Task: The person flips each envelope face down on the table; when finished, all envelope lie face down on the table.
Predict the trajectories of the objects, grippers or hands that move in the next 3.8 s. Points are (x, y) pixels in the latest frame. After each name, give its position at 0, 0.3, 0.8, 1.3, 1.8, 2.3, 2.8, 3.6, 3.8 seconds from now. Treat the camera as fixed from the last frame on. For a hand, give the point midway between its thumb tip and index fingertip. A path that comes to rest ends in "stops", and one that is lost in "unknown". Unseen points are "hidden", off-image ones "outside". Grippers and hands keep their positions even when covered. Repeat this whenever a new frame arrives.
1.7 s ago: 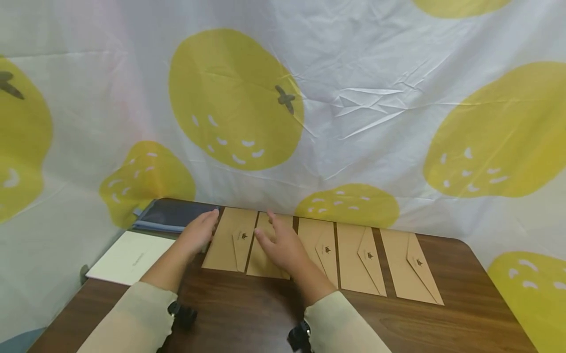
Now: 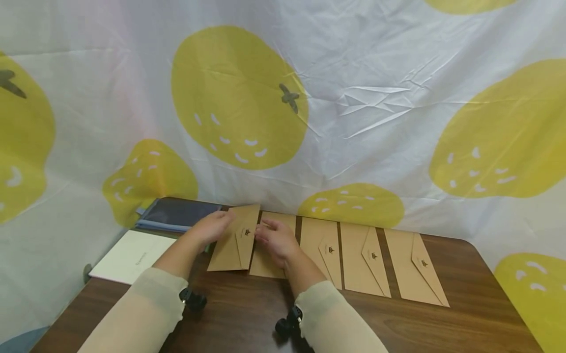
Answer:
left hand: (240, 211) (248, 217) (251, 220) (244, 214) (232, 212) (225, 218) (227, 214) (258, 219) (263, 218)
right hand: (264, 222) (259, 223) (251, 225) (244, 228) (255, 227) (262, 224) (265, 223) (296, 219) (304, 220)

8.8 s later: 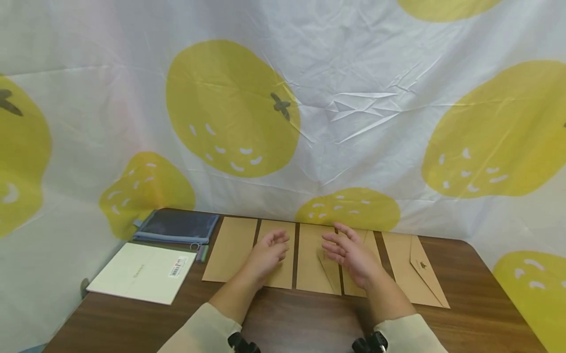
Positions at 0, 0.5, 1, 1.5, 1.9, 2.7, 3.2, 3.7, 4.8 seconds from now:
left hand: (291, 235) (309, 235) (308, 239) (308, 243) (314, 248) (330, 254) (329, 244) (319, 239) (309, 247)
right hand: (334, 225) (349, 228) (345, 236) (345, 238) (343, 240) (333, 237) (327, 240) (324, 247) (341, 242)

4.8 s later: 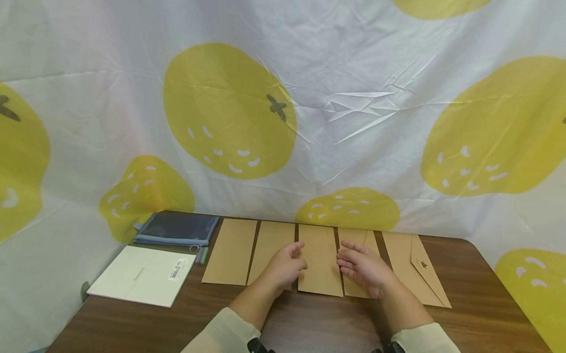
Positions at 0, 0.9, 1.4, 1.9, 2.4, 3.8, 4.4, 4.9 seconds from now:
left hand: (308, 248) (332, 255) (353, 250) (358, 253) (365, 258) (372, 251) (352, 255) (353, 255)
right hand: (341, 242) (371, 232) (390, 240) (385, 244) (387, 244) (369, 246) (381, 245) (387, 243)

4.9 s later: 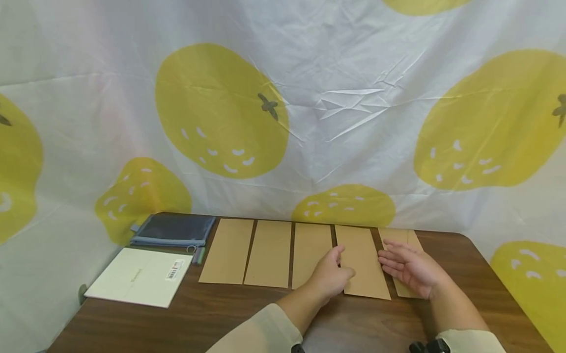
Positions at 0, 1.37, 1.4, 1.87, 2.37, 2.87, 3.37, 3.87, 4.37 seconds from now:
left hand: (349, 252) (391, 252) (392, 253) (400, 256) (401, 258) (410, 255) (408, 250) (395, 245) unknown
right hand: (383, 240) (437, 242) (438, 243) (433, 244) (426, 243) (414, 236) (402, 234) (408, 236) unknown

